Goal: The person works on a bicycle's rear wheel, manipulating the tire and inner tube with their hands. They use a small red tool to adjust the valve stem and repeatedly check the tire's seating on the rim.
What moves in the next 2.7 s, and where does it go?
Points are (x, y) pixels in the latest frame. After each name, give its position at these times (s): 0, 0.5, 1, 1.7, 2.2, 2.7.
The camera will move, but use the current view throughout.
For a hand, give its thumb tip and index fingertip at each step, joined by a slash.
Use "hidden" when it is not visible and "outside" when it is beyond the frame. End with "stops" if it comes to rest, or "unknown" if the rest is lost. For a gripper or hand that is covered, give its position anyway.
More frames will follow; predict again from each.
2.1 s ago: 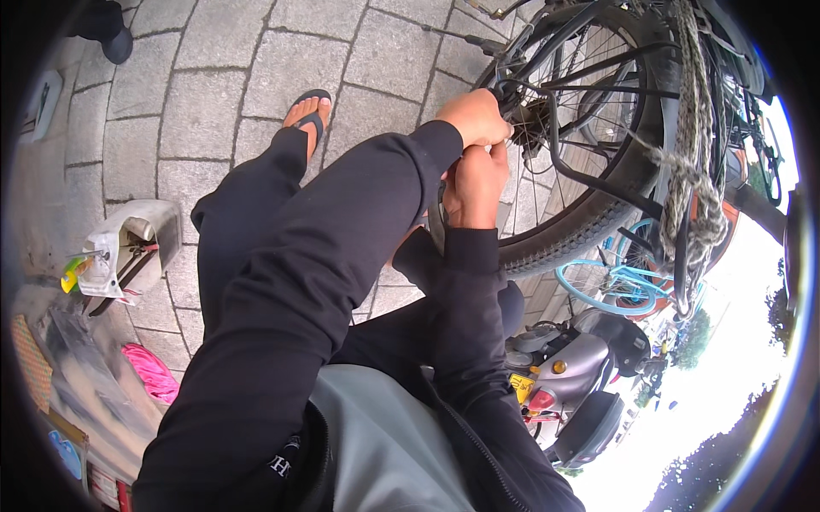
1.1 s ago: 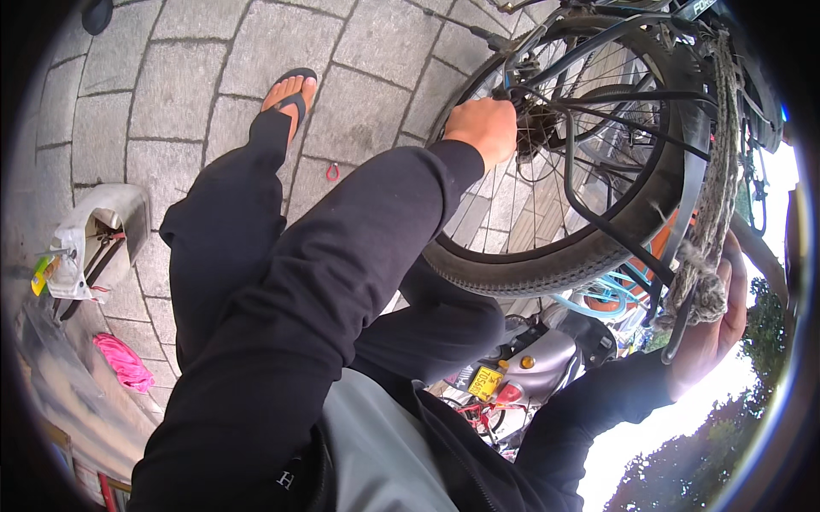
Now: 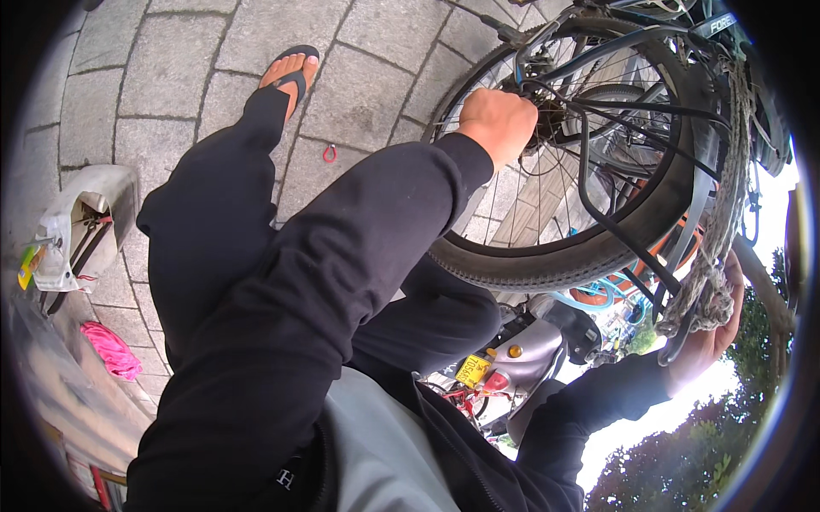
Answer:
thin metal wheel spoke: hidden (515, 125) (476, 169) stops
left hand: (513, 122)/(509, 127) (508, 146)/(497, 147) (475, 176)/(468, 176) stops
right hand: (720, 279)/(724, 250) (723, 296)/(722, 277) (727, 316)/(727, 291) (720, 313)/(732, 297) (716, 320)/(730, 299) (723, 330)/(729, 305)

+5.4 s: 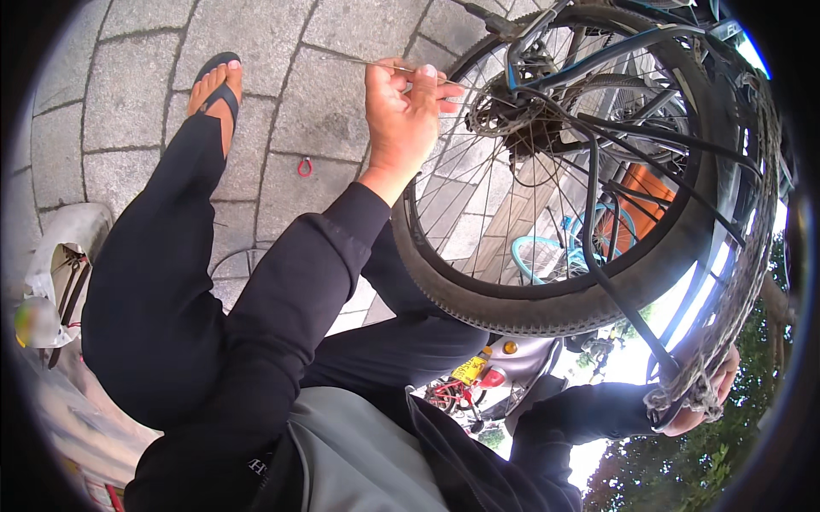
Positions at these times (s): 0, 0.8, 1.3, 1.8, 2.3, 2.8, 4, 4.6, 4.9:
thin metal wheel spoke: (395, 68) (458, 84) (453, 60) (453, 66) (429, 57) (484, 147) (492, 136) (418, 159) (415, 159)
left hand: (434, 68)/(415, 68) (484, 86)/(466, 80) (489, 75)/(475, 74) (485, 77)/(470, 79) (458, 64)/(444, 66) (476, 147)/(479, 143) (475, 143)/(478, 137) (490, 151)/(487, 147) (487, 152)/(484, 145)
right hand: (724, 364)/(722, 371) (731, 381)/(734, 372) (722, 388)/(727, 370) (718, 378)/(725, 358) (715, 382)/(719, 364) stops

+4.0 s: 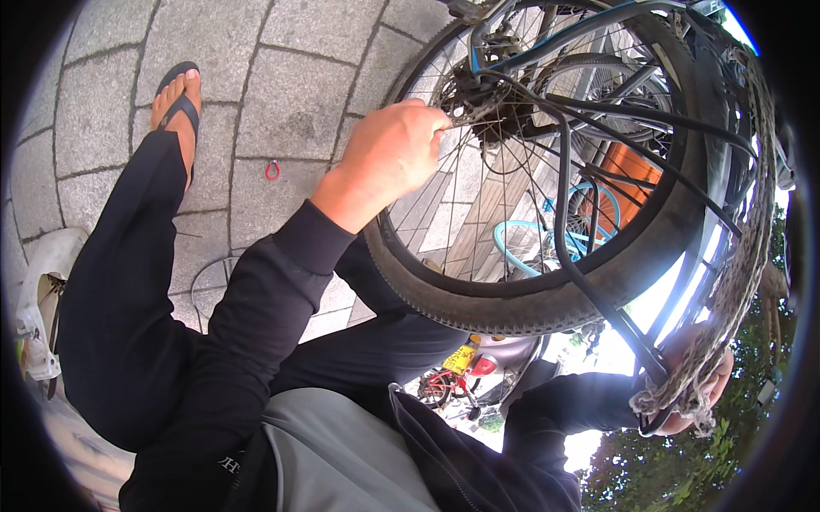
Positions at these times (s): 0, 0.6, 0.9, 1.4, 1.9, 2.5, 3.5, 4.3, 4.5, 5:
thin metal wheel spoke: (455, 124) (378, 154) (375, 154) (377, 145) hidden hidden hidden (471, 117) (474, 119) hidden
left hand: (437, 132)/(441, 126) (454, 140)/(451, 136) (450, 141)/(447, 134) (458, 136)/(456, 132) (456, 130)/(455, 126) (471, 114)/(465, 109) (466, 113)/(460, 105) (460, 112)/(448, 102) (462, 119)/(450, 108) (467, 116)/(455, 117)
right hand: (709, 376)/(716, 351) (711, 373)/(720, 346) (711, 374)/(720, 346) (710, 374)/(720, 345) (706, 357)/(714, 323) (712, 343)/(712, 291) (716, 345)/(721, 297) (717, 340)/(708, 306) (714, 340)/(701, 310) (715, 341)/(699, 311)

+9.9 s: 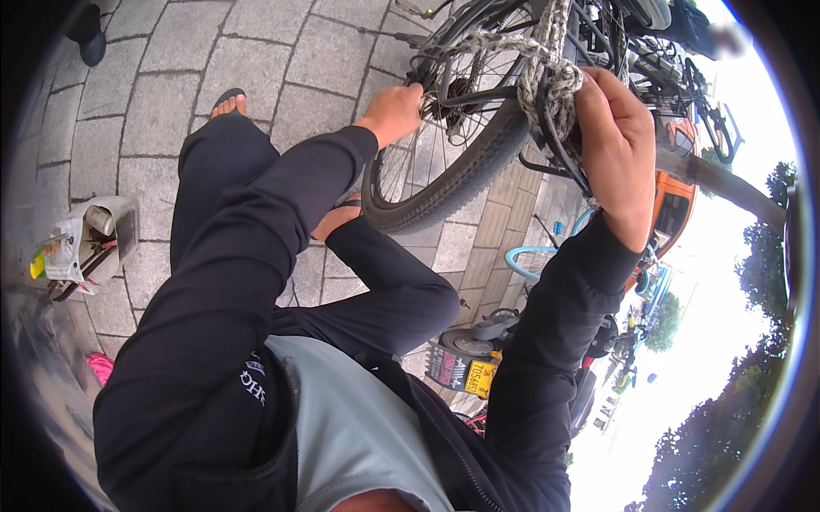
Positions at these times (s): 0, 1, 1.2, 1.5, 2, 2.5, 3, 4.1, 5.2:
thin metal wheel spoke: (427, 106) (417, 110) (422, 110) (429, 110) (432, 116) (433, 116) (440, 120) (459, 117) (429, 130)
left hand: (416, 103)/(412, 102) (410, 112)/(406, 113) (411, 115)/(407, 113) (416, 113)/(413, 112) (425, 112)/(419, 119) (433, 112)/(434, 122) (441, 117)/(441, 124) (464, 107)/(453, 130) (425, 126)/(423, 132)
right hand: (581, 76)/(566, 94) (580, 84)/(558, 88) (584, 82)/(561, 84) (585, 81)/(562, 83) (583, 80)/(560, 81) (584, 81)/(561, 83) (591, 83)/(571, 80) (599, 89)/(577, 90) (592, 81)/(572, 84)

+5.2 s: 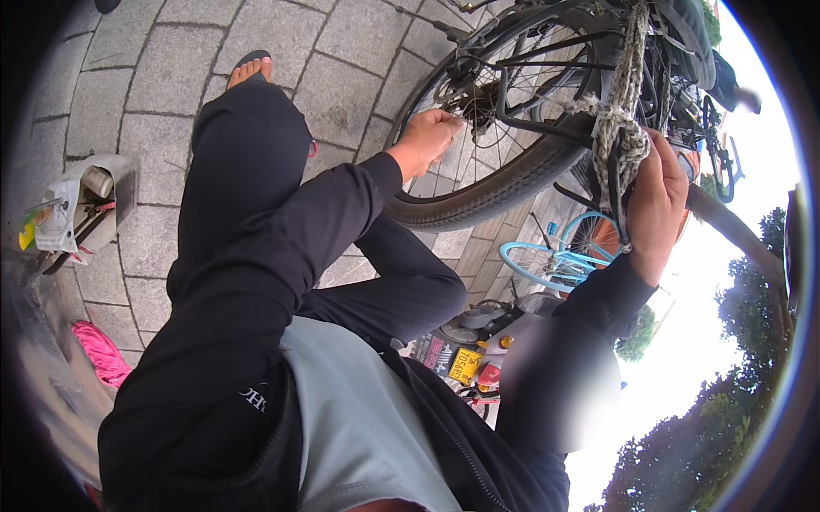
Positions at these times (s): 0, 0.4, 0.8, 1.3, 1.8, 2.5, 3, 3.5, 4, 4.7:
thin metal wheel spoke: (465, 125) (481, 132) (504, 129) (520, 136) (517, 141) (513, 149) (470, 155) (472, 150) (456, 137) (471, 118)
left hand: (462, 122)/(458, 126) (480, 127)/(479, 129) (503, 127)/(506, 135) (520, 131)/(523, 134) (517, 132)/(514, 141) (512, 152)/(509, 145) (468, 166)/(469, 156) (465, 162)/(468, 137) (459, 148)/(456, 125) (470, 128)/(470, 107)
right hand: (647, 135)/(627, 130) (647, 139)/(627, 131) (653, 144)/(634, 132) (656, 148)/(635, 135) (646, 138)/(626, 127) (644, 134)/(624, 126) (648, 131)/(627, 124) (650, 132)/(633, 115) (653, 136)/(639, 116) (657, 139)/(644, 119)

